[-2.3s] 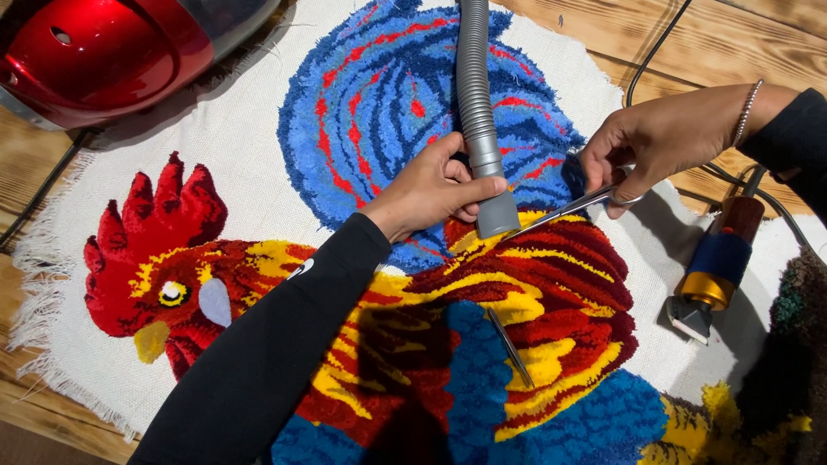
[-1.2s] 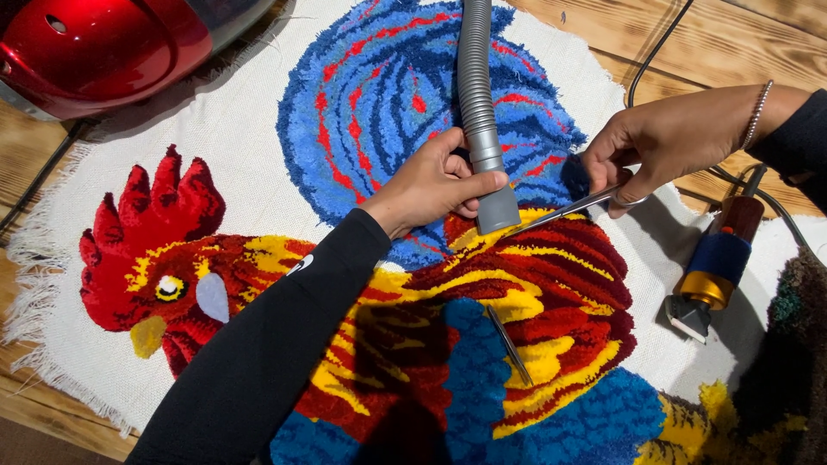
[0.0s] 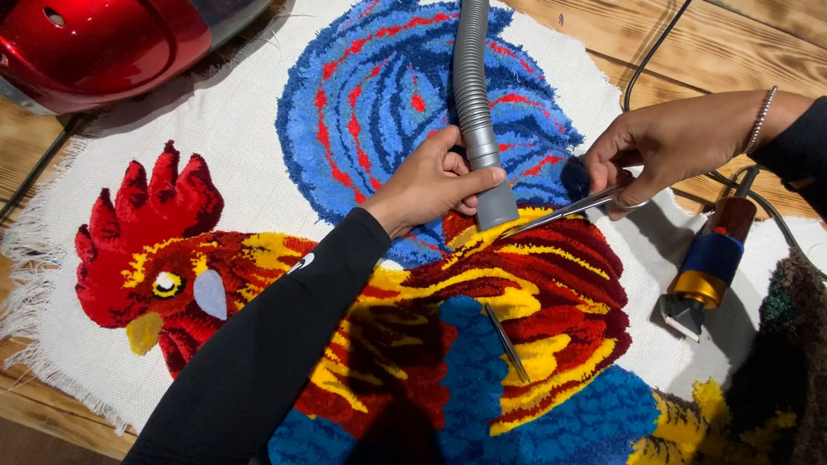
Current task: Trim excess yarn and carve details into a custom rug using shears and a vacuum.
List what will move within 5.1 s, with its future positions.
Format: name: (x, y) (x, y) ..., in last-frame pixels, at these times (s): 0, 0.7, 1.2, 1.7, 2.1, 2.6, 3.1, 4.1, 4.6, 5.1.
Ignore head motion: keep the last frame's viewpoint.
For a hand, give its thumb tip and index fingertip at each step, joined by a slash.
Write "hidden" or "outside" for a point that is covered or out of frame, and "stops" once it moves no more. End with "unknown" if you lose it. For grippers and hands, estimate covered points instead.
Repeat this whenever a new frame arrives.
gray vacuum hose with nozzle: (470, 90) (459, 82) (462, 49) (493, 42) (582, 25) (572, 19) (522, 11) (518, 2) (520, 21) (518, 32)
long steel scissors: (575, 207) (639, 224) (629, 247) (642, 186) (652, 189) (652, 189) (652, 189) (654, 153) (618, 227) (603, 218)
metal tweezers: (505, 341) (505, 341) (505, 341) (505, 341) (511, 332) (577, 294) (610, 227) (517, 338) stops
left hand: (499, 175)/(482, 155) (504, 201)/(488, 161) (502, 174)/(486, 138) (500, 194)/(502, 159) (584, 166)/(580, 135) (578, 172)/(569, 145) (547, 171)/(529, 159) (531, 149)/(524, 131) (533, 157)/(526, 144) (532, 155)/(525, 142)
right hand: (615, 216)/(612, 205) (697, 239)/(689, 220) (675, 284)/(667, 265) (660, 231)/(667, 193) (524, 374)/(524, 350) (572, 320)/(565, 306) (587, 242)/(589, 232) (665, 213)/(679, 193) (657, 245)/(642, 225) (641, 231)/(634, 220)

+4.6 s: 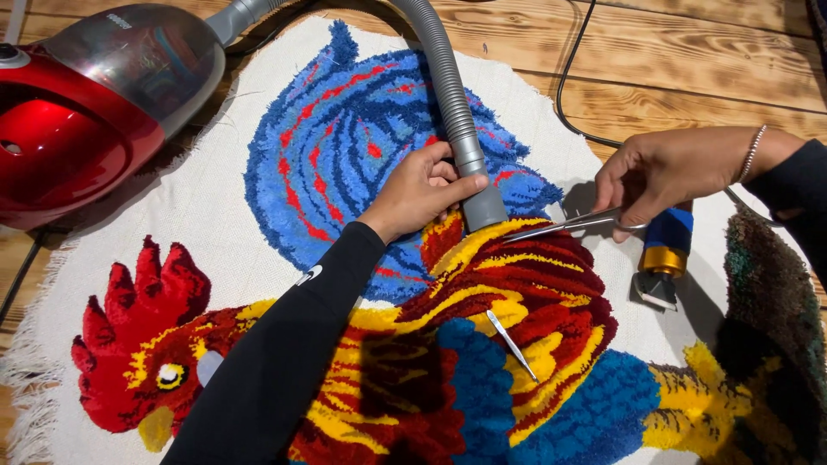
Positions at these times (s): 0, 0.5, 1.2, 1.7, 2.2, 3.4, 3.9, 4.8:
gray vacuum hose with nozzle: (442, 67) (443, 76) (442, 84) (444, 85) (440, 90) (442, 100) stops
long steel scissors: (575, 223) (560, 217) (555, 220) (557, 220) (557, 219) (549, 218) stops
right hand: (611, 234)/(596, 217) (595, 223)/(588, 214) (584, 223)/(581, 218) (590, 224)/(581, 214) (591, 222)/(583, 210) (583, 219)/(577, 211) (578, 225)/(567, 210) (576, 223)/(568, 208)

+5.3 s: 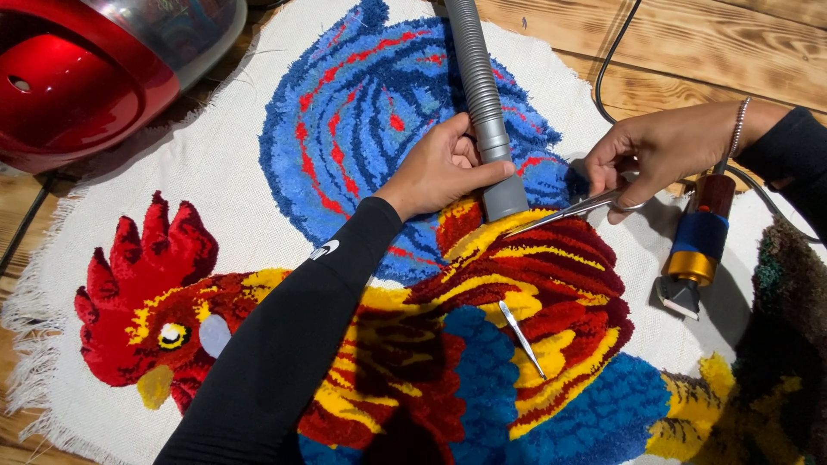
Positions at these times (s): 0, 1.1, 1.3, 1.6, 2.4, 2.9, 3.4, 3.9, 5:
gray vacuum hose with nozzle: (478, 80) (478, 80) (478, 82) (474, 78) (446, 70) (464, 61) (466, 55) (526, 36) (559, 33)
long steel scissors: (571, 209) (570, 209) (571, 208) (598, 208) (610, 216) (609, 226) (565, 276) (565, 287) (565, 287)
left hand: (509, 170)/(500, 144) (509, 171)/(500, 143) (510, 171)/(500, 144) (509, 177)/(496, 146) (511, 200)/(492, 155) (519, 209)/(504, 162) (519, 206)/(504, 163) (532, 214)/(542, 166) (555, 201)/(567, 159)
right hand: (610, 222)/(608, 204) (602, 222)/(601, 205) (602, 216)/(605, 203) (645, 219)/(640, 204) (664, 230)/(656, 220) (661, 241)/(653, 230) (615, 297)/(589, 276) (610, 310)/(587, 285) (611, 317)/(593, 289)

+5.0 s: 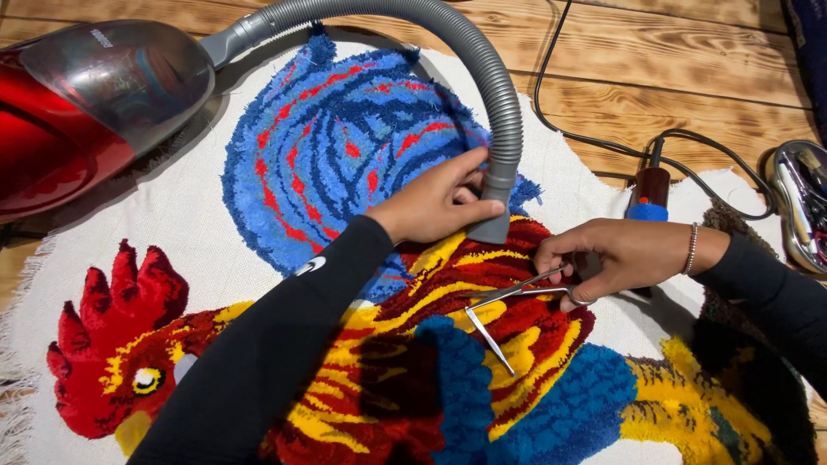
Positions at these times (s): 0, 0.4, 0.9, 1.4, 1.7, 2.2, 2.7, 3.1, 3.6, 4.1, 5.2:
gray vacuum hose with nozzle: (482, 59) (456, 71) (453, 66) (501, 40) (445, 59) (443, 52) (437, 62) (413, 52) (382, 29) (405, 26) (404, 30)
long steel scissors: (523, 287) (526, 287) (569, 260) (604, 216) (600, 226) (599, 214) (571, 206) (593, 167) (549, 129) stops
electric carpet trimmer with blue tape: (649, 209) (649, 209) (649, 209) (649, 209) (649, 209) (649, 209) (649, 209) (649, 209) (649, 209) (686, 171) (565, 145)
left hand: (501, 208)/(508, 169) (465, 236)/(472, 211) (458, 221)/(464, 197) (528, 163)/(525, 133) (487, 178)/(478, 155) (499, 160)/(479, 144) (493, 174)/(473, 157) (458, 162)/(448, 145) (438, 168)/(426, 148) (469, 159)/(455, 140) (463, 146)/(450, 133)
right hand: (566, 310)/(549, 286) (568, 313)/(541, 282) (624, 291)/(603, 266) (640, 257)/(623, 233) (651, 254)/(626, 227) (618, 244)/(604, 229) (598, 238)/(581, 219) (618, 205)/(620, 194) (608, 204)/(648, 193) (675, 183)/(665, 183) (604, 128)/(558, 164)

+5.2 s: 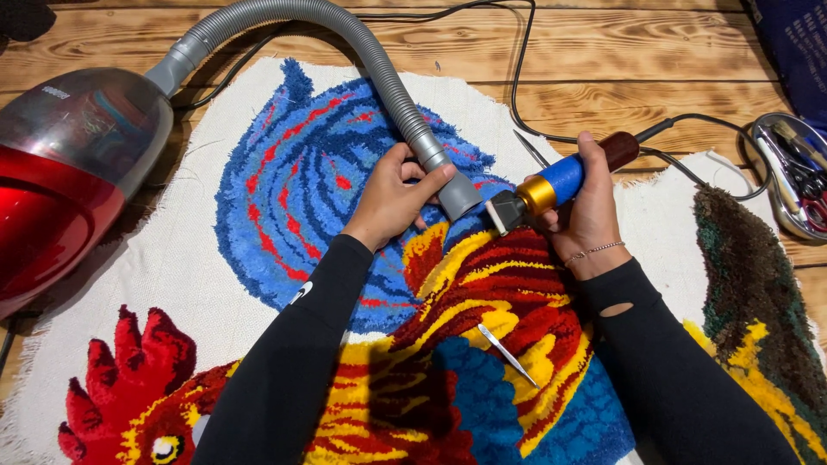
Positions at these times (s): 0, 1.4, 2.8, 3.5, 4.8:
gray vacuum hose with nozzle: (377, 65) (403, 72) (407, 76) stops
electric carpet trimmer with blue tape: (562, 180) (606, 183) (606, 185) (596, 186) (584, 188)
left hand: (451, 170)/(436, 156) (485, 175)/(465, 162) stops
right hand: (587, 134)/(545, 173) (577, 172)/(597, 180) (573, 179)/(597, 179) (564, 183)/(589, 183) (554, 188)/(582, 184)

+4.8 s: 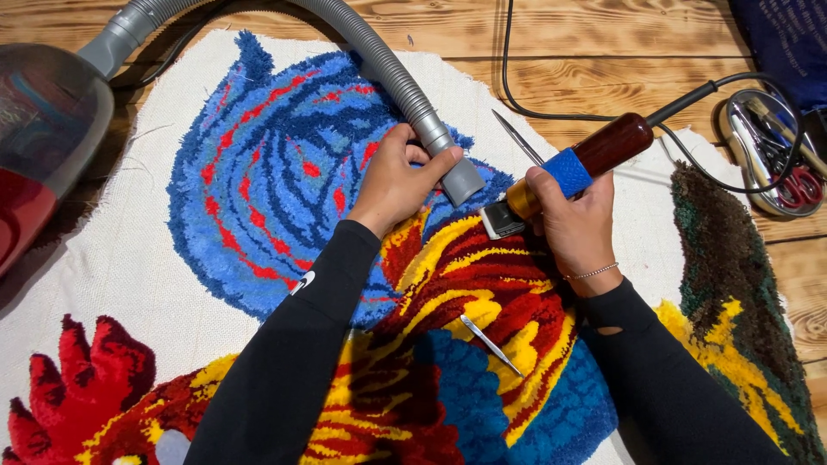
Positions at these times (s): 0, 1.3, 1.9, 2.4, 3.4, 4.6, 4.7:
gray vacuum hose with nozzle: (376, 54) (392, 63) (373, 64) (374, 65) (361, 71) (358, 75) (353, 75)
electric carpet trimmer with blue tape: (566, 172) (548, 171) (548, 167) (536, 168) (531, 167) (509, 169) (521, 165)
left hand: (460, 152)/(439, 142) (461, 153)/(444, 137) (438, 160)/(421, 138) (442, 161)/(424, 140) (434, 170)/(412, 149) (430, 167)/(409, 146) (427, 165)/(407, 146)
right hand: (533, 171)/(561, 166) (512, 168)/(542, 159) (513, 164)/(545, 153) (500, 167)/(533, 158) (497, 166)/(527, 156) (475, 172)/(502, 159) (485, 167)/(509, 154)

